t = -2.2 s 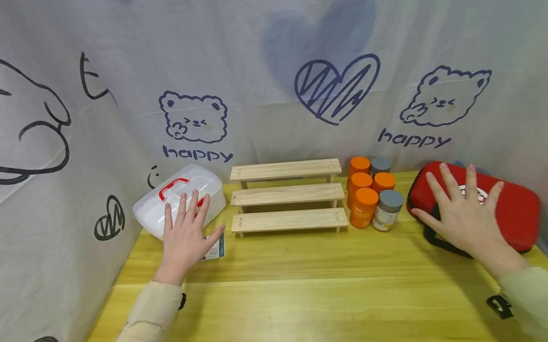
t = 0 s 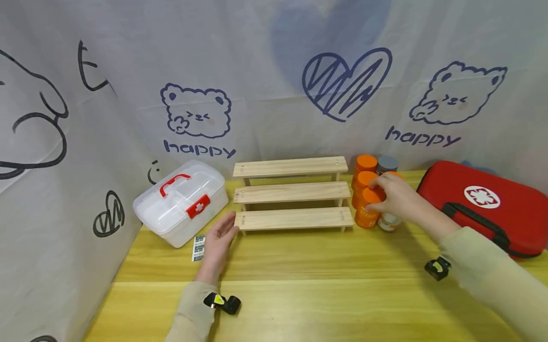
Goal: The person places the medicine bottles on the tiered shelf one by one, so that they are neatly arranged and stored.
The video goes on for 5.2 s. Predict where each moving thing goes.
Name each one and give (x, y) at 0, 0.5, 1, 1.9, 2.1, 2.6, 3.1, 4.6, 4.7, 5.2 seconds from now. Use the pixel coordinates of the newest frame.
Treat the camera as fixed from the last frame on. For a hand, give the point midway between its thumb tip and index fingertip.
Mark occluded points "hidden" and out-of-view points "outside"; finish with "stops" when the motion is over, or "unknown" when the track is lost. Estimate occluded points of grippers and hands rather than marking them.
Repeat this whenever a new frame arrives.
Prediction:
orange medicine bottle: (368, 209) (368, 209) (366, 197) (292, 160) (275, 157) (251, 153) stops
right hand: (361, 198) (360, 197) (358, 184) (283, 148) (266, 143) (243, 139) (238, 140) (310, 175) (318, 176) (347, 174)

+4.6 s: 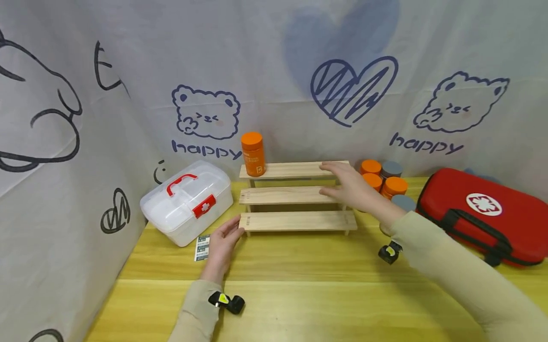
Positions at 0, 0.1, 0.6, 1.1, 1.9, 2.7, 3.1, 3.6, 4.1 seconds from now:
orange medicine bottle: (371, 184) (371, 184) (371, 184) (364, 194) (364, 196) (368, 182) (362, 166) (325, 157) (303, 155)
right hand: (315, 178) (324, 178) (352, 178) (359, 180) (356, 184) (363, 169) (355, 151) (321, 143) (296, 142)

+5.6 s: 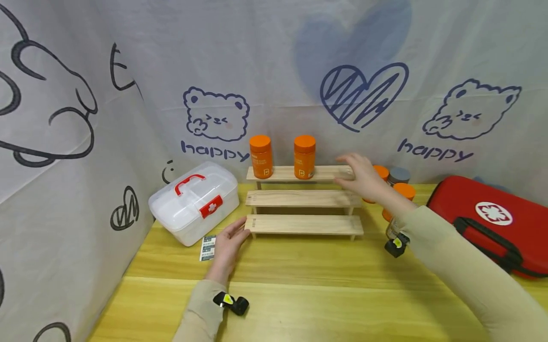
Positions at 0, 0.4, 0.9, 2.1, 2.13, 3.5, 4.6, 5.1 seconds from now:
gray-capped medicine bottle: (403, 224) (403, 224) (403, 224) (403, 223) (403, 223) (397, 216) (350, 161) (344, 159)
right hand: (330, 170) (348, 179) (368, 193) (389, 211) (388, 211) (384, 201) (338, 148) (330, 145)

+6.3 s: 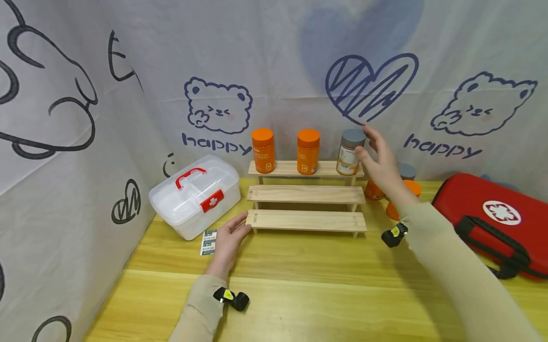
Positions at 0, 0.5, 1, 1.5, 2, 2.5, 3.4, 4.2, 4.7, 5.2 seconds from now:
orange medicine bottle: (403, 199) (403, 199) (402, 201) (402, 201) (401, 200) (402, 200) (401, 204) (380, 192) (333, 186) (282, 185)
right hand: (353, 139) (372, 161) (389, 177) (391, 181) (391, 182) (394, 182) (390, 186) (370, 175) (321, 170) (271, 171)

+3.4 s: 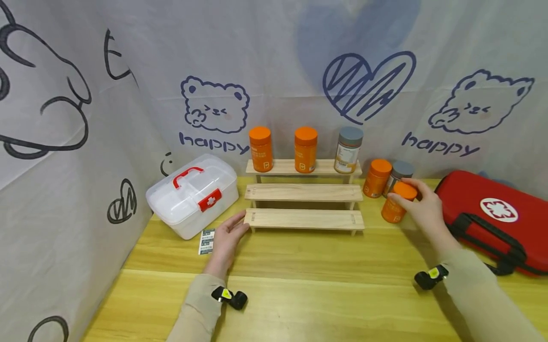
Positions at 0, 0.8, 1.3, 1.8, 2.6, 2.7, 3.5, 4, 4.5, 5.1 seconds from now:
orange medicine bottle: (398, 202) (377, 190) (330, 185) (280, 184) (264, 181) stops
right hand: (388, 185) (368, 173) (318, 169) (268, 170) (252, 166) (253, 166) (253, 166) (267, 174) (291, 197) (341, 192)

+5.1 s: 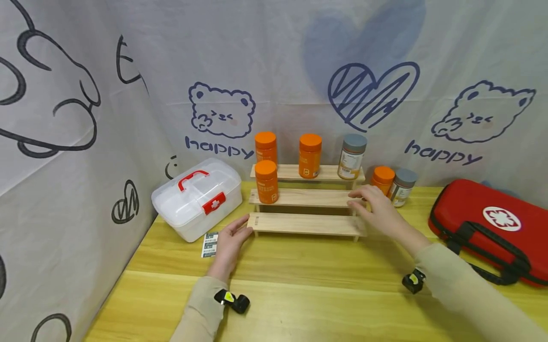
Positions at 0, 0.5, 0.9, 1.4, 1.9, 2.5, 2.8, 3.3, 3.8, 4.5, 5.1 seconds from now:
orange medicine bottle: (381, 181) (381, 181) (378, 187) (378, 187) (378, 193) (382, 207) (383, 208) (387, 204) (366, 196) (314, 184) (312, 182)
right hand: (344, 198) (370, 176) (369, 171) (369, 174) (368, 182) (372, 195) (373, 195) (378, 192) (357, 185) (307, 175) (304, 174)

